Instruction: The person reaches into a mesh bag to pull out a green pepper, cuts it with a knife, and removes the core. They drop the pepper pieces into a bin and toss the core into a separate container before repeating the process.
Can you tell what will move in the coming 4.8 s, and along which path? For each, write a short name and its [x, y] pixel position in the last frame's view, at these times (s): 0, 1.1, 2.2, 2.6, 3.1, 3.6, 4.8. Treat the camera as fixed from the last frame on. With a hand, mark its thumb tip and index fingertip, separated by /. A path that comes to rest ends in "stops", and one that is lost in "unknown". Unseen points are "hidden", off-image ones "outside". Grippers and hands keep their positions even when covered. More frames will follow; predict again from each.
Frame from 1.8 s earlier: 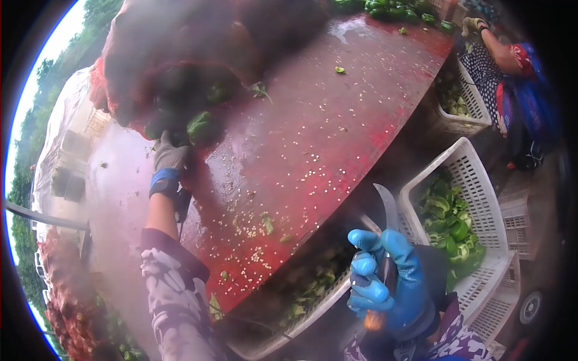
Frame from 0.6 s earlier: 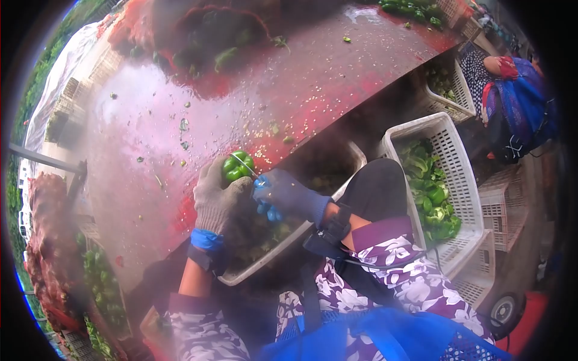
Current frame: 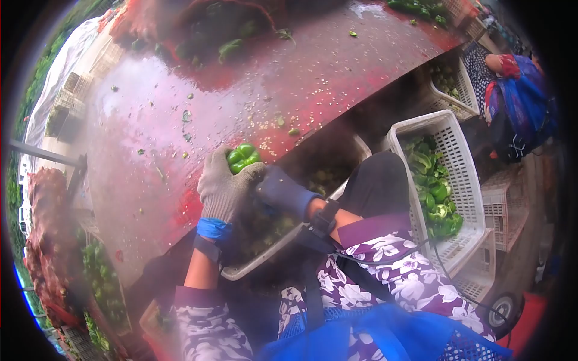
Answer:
curved knife with wooden handle: [259, 156] [266, 141] [344, 115] [274, 149] [286, 155] [415, 116] [304, 137]
green bell pepper: [243, 159] [237, 170] [227, 173] [254, 162] [264, 181] [482, 144] hidden
green bell pepper: [231, 50] [231, 50] [231, 50] [231, 50] [231, 50] [231, 50] [261, 153]
left hand: [260, 168]/[228, 151] [227, 184]/[217, 162] [226, 172]/[222, 153] [254, 162]/[237, 141] [244, 160]/[249, 147] [248, 144]/[243, 132] [282, 169]/[271, 144]
right hand: [253, 189]/[249, 189] [247, 157]/[246, 152] [326, 127]/[298, 107] [254, 169]/[253, 172] [271, 174]/[274, 184] [430, 108]/[406, 86] [288, 149]/[279, 158]

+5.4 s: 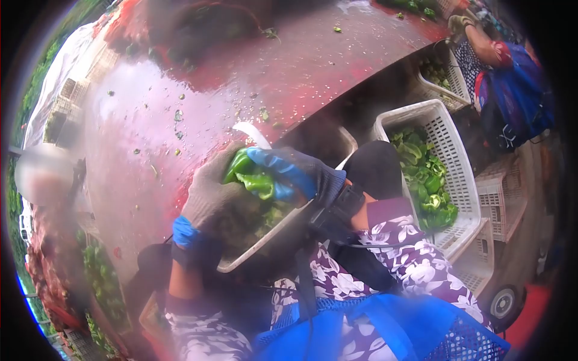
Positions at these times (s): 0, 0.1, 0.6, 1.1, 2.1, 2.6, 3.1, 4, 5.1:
curved knife with wooden handle: [261, 143] [263, 137] [259, 158] [269, 155] [377, 122] [362, 101] [354, 90] [281, 106] [287, 128]
green bell pepper: [250, 173] [249, 168] [255, 187] [252, 180] [414, 92] hidden hidden hidden hidden
yellowish-green bell pepper: hidden hidden hidden hidden hidden hidden hidden [277, 136] [232, 153]
left hand: [252, 182]/[247, 149] [239, 174]/[231, 151] [242, 182]/[240, 165] [246, 174]/[229, 156] [242, 181]/[242, 171] [210, 36]/[190, 26] [204, 39]/[187, 31] [266, 164]/[283, 147] [241, 168]/[225, 143]
right hand: [257, 151]/[243, 171] [259, 145]/[241, 164] [246, 180]/[250, 183] [247, 172]/[253, 178] [385, 109]/[354, 107] [370, 105]/[337, 91] [361, 94]/[328, 88] [276, 123]/[261, 127] [254, 143]/[258, 140]

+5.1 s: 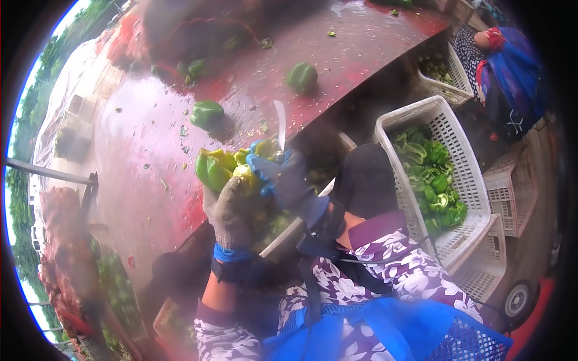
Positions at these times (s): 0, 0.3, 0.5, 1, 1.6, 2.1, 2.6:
curved knife with wooden handle: [282, 140] [275, 146] [274, 145] [265, 160] [257, 159] [255, 158] [261, 145]
yellowish-green bell pepper: [230, 168] [229, 174] [233, 171] [232, 173] [242, 188] [246, 190] [248, 177]
left hand: [239, 181]/[224, 158] [218, 182]/[240, 166] [219, 182]/[226, 170] [222, 183]/[226, 169] [246, 192]/[246, 176] [242, 203]/[218, 180] [242, 197]/[224, 174]
right hand: [251, 157]/[256, 153] [253, 169]/[248, 167] [251, 164]/[251, 168] [245, 179]/[243, 174] [250, 186]/[246, 185] [249, 186]/[242, 183] [255, 182]/[248, 179]

